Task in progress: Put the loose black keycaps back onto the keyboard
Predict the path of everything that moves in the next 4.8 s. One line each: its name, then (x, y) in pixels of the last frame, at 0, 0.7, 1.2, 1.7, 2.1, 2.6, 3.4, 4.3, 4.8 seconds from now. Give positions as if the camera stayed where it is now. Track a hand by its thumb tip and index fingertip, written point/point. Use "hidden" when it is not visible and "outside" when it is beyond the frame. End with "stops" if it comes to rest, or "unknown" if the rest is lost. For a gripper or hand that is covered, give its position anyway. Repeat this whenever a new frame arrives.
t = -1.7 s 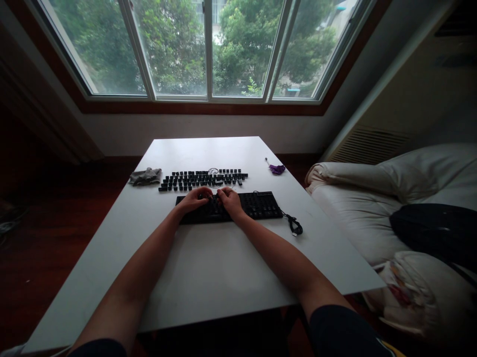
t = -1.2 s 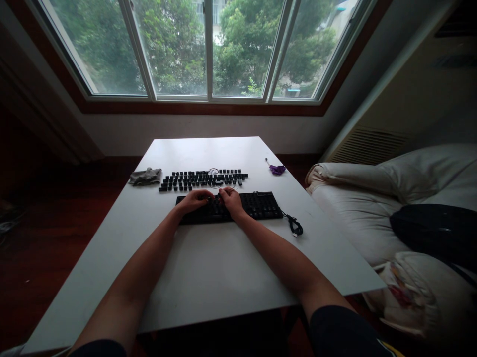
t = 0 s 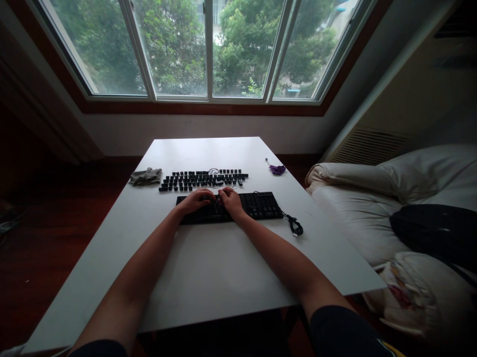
small black keycap puller: (220, 195) (221, 195) (222, 192) (225, 187) stops
black keycap: hidden hidden (219, 200) (216, 194) (216, 194) (216, 195) (218, 194) (202, 191) (188, 188)
left hand: (211, 203)/(215, 200) (212, 203)/(215, 201) (213, 203)/(218, 199) (214, 199)/(220, 195) (215, 199)/(219, 195) (215, 198)/(218, 196) (217, 200)/(221, 195) (207, 191)/(208, 187) (192, 190)/(191, 187)

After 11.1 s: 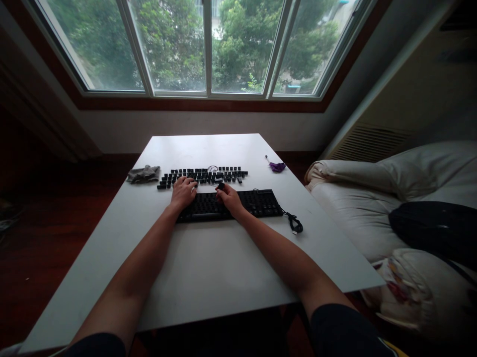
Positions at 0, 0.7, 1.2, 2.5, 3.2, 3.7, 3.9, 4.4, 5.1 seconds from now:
left hand: (196, 189)/(198, 184) (189, 186)/(191, 186) (190, 187)/(194, 186) (183, 185)/(187, 185) (185, 186)/(188, 186) (191, 188)/(194, 189) stops

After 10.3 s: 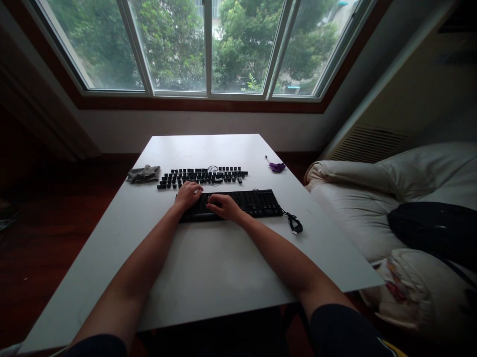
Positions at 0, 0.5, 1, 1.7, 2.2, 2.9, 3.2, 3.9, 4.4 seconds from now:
small black keycap puller: (210, 201) (214, 198) (220, 193) (220, 193) (220, 194) (217, 190) (215, 196) (221, 189) (221, 190)
right hand: (208, 207)/(210, 207) (211, 200)/(214, 204) (215, 197)/(216, 199) (221, 195)/(220, 194) (221, 193)/(220, 193) (212, 196)/(213, 200) (213, 194)/(215, 199) (217, 188)/(217, 196) (218, 189)/(219, 194)

